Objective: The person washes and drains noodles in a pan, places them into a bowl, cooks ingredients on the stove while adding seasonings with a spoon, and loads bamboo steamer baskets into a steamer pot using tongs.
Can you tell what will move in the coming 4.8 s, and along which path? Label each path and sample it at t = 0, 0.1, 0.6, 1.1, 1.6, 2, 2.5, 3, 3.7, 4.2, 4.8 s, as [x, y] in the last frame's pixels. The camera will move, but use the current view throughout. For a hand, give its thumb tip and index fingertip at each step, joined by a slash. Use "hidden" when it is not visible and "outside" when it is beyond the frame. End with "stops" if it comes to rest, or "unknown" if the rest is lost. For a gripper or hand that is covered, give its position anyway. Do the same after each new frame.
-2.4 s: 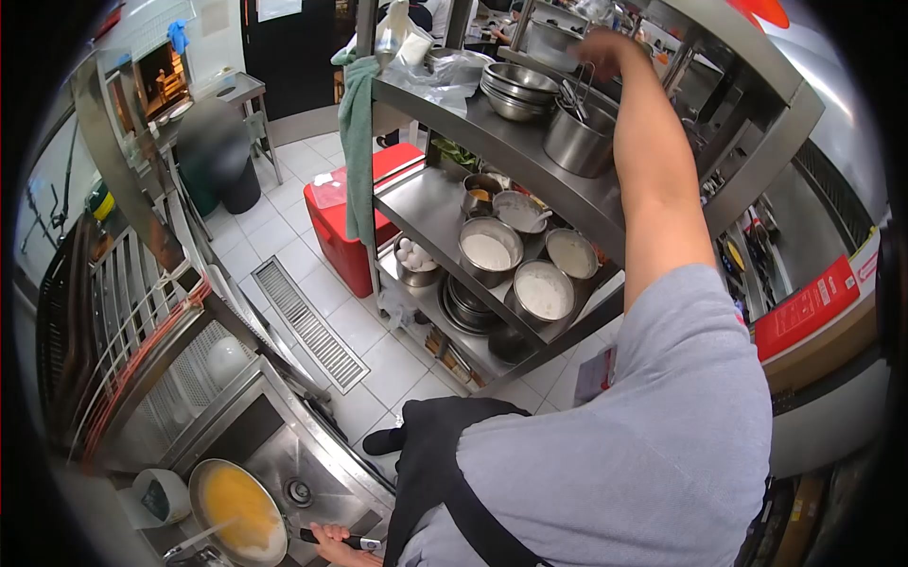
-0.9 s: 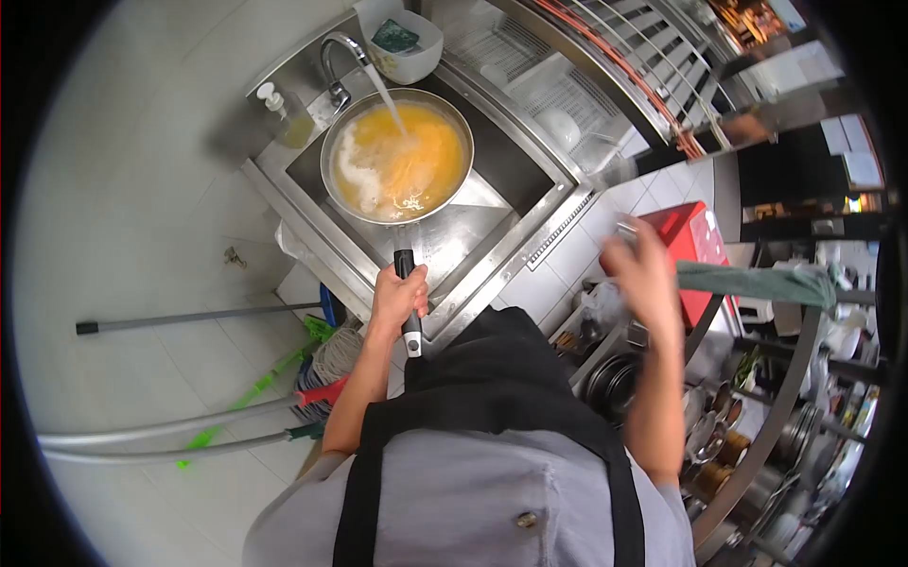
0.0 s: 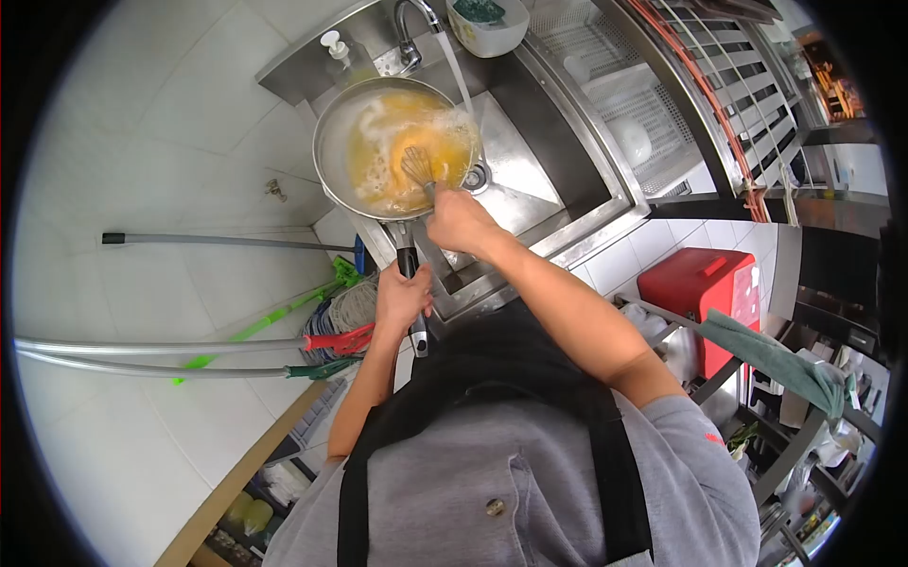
steel frying pan with black handle: [394, 150] [393, 152] [382, 155] [374, 149] [363, 142] [356, 130] [346, 114] [325, 96] [300, 79] [302, 74] [458, 114]
yellow noodles: [414, 153] [412, 155] [401, 165] [394, 163] [383, 154] [377, 145] [362, 130] [341, 112] [318, 88] [321, 84] [485, 124]
small metal whisk: [423, 174] [418, 177] [410, 182] [401, 179] [388, 173] [381, 166] [371, 159] [351, 145] [333, 137] [335, 132] [493, 127]
left hand: [430, 265]/[422, 277] [428, 268]/[420, 278] [420, 272]/[412, 284] [412, 275]/[401, 285] [397, 275]/[389, 286] [387, 273]/[379, 283] [372, 272]/[361, 277] [349, 268]/[337, 272] [329, 264]/[316, 270] [329, 264]/[315, 270] [467, 229]/[456, 238]
right hand: [440, 212]/[445, 203] [439, 215]/[442, 206] [428, 223]/[431, 210] [419, 223]/[424, 210] [407, 219]/[409, 202] [399, 216]/[401, 200] [387, 212]/[382, 185] [365, 201]/[365, 157] [343, 199]/[353, 146] [345, 196]/[354, 143] [512, 159]/[513, 152]

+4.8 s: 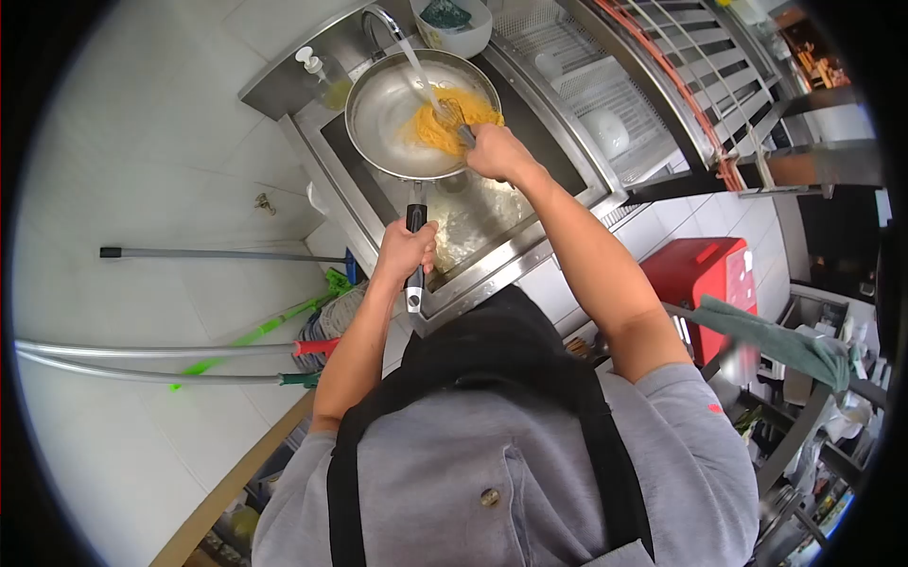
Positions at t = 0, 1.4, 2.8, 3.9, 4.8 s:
steel frying pan with black handle: [421, 115] [405, 130] [393, 143] [405, 142] [397, 143]
yellow noodles: [448, 122] [407, 144] [402, 155] [391, 150] [388, 152]
small metal whisk: [458, 125] [440, 126] [445, 130] [408, 134] [487, 99]
left hand: [438, 224]/[428, 233] [430, 236]/[422, 244] [426, 250]/[418, 259] [432, 251]/[424, 258] [414, 261]/[407, 271]
right hand: [478, 154]/[480, 148] [475, 143]/[468, 134] [466, 143]/[469, 135] [434, 157]/[431, 149] [501, 135]/[501, 113]

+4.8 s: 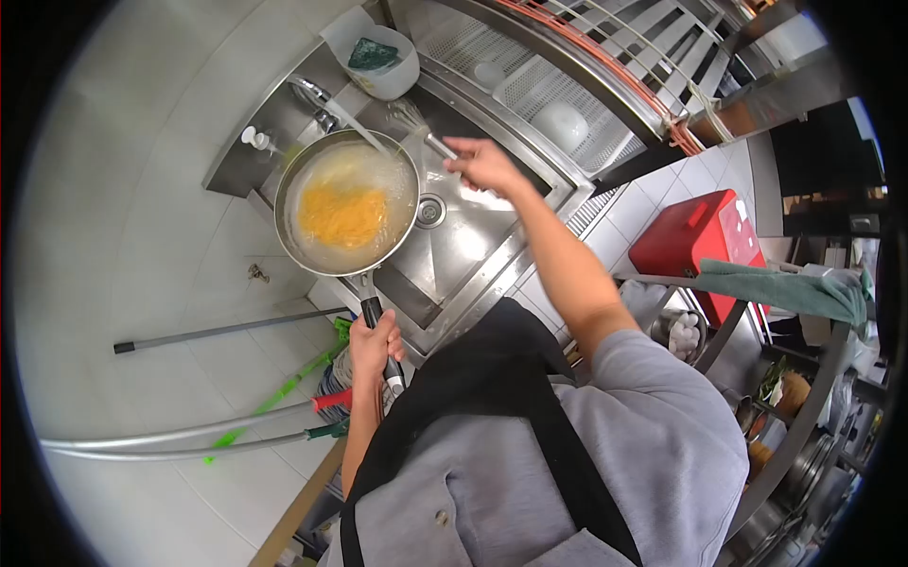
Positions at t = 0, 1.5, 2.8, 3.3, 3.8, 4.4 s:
steel frying pan with black handle: [348, 203] [305, 245] [239, 197] [223, 180] [225, 236] [347, 292]
yellow noodles: [342, 214] [316, 264] [248, 237] [229, 220] [269, 247] [380, 309]
small metal whisk: [424, 133] [340, 261] [269, 258] [249, 250] [267, 258] [611, 522]
left hand: [391, 309]/[387, 319] [375, 341]/[373, 352] [304, 334]/[291, 334] [280, 330]/[262, 330] [301, 337]/[300, 348] [344, 396]/[341, 403]
right hand: [445, 166]/[442, 143] [377, 293]/[369, 258] [297, 322]/[297, 265] [276, 316]/[274, 253] [299, 319]/[294, 260] [579, 528]/[624, 528]

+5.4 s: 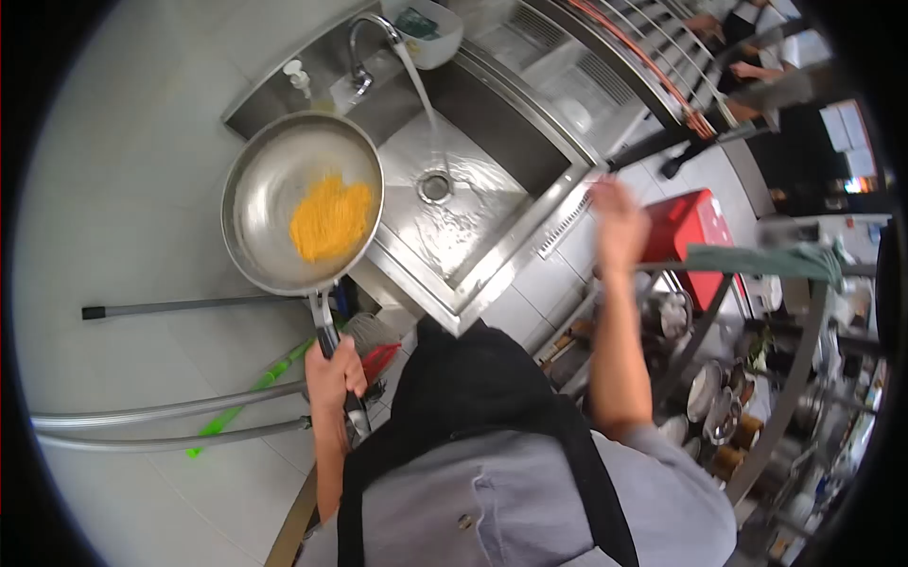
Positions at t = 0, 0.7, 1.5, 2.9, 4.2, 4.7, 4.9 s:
steel frying pan with black handle: [304, 204] [292, 200] [535, 385] [746, 508] [758, 496] [764, 485] [756, 503]
yellow noodles: [329, 220] [318, 218] [514, 395] [736, 485] [725, 487] stops
left hand: [350, 337]/[345, 345] [360, 350]/[358, 358] [425, 447]/[414, 440] [719, 508]/[715, 506] [730, 502]/[732, 498] [736, 491]/[736, 487] [727, 506]/[725, 506]
right hand: [602, 196]/[604, 181] [402, 194]/[380, 165] [541, 468]/[557, 457] outside [757, 480]/[759, 478] [729, 490]/[726, 489] [705, 531]/[699, 532]

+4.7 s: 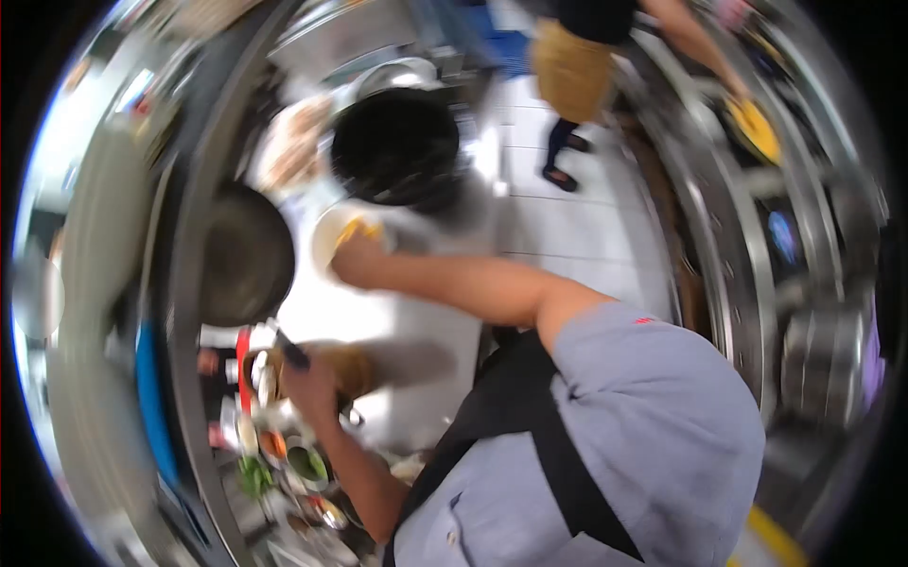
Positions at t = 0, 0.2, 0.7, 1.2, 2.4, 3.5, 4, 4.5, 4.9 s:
steel frying pan with black handle: [241, 255] [270, 242] [668, 169] [811, 245] hidden hidden hidden hidden hidden
left hand: [318, 355]/[317, 356] [351, 343]/[356, 359] [577, 297]/[563, 296] [762, 258]/[754, 252] unknown
right hand: [348, 271]/[356, 269] [449, 302]/[466, 304] [700, 357]/[689, 366] [688, 354]/[685, 350] unknown

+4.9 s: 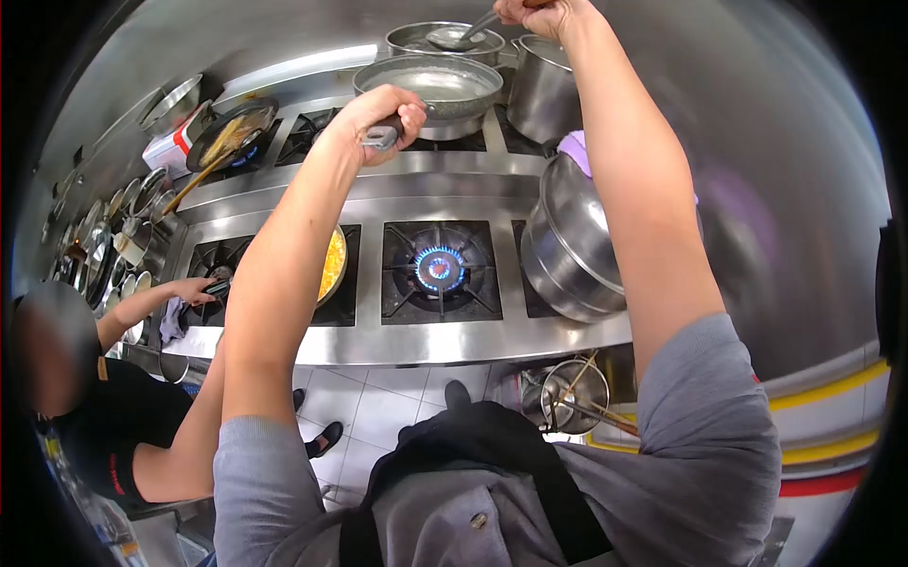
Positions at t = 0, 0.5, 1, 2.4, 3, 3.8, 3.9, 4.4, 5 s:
steel frying pan with black handle: [428, 88] [428, 91] [425, 91] [424, 141] [429, 266] [455, 284] [455, 284] hidden hidden
steel ladle with wooden handle: [484, 23] [525, 97] [498, 24] [503, 160] [493, 317] [572, 466] [583, 450] [578, 469] hidden
left hand: [424, 100]/[412, 103] [424, 91]/[408, 95] [413, 112]/[404, 114] [418, 183]/[407, 185] [425, 335]/[414, 342] [458, 438]/[455, 445] [512, 465]/[504, 467] [501, 514]/[495, 509] outside
right hand: outside [551, 89]/[552, 100] [515, 38]/[521, 44] [535, 153]/[536, 169] [502, 381]/[515, 336] [554, 503]/[560, 493] [555, 470]/[555, 468] outside unknown

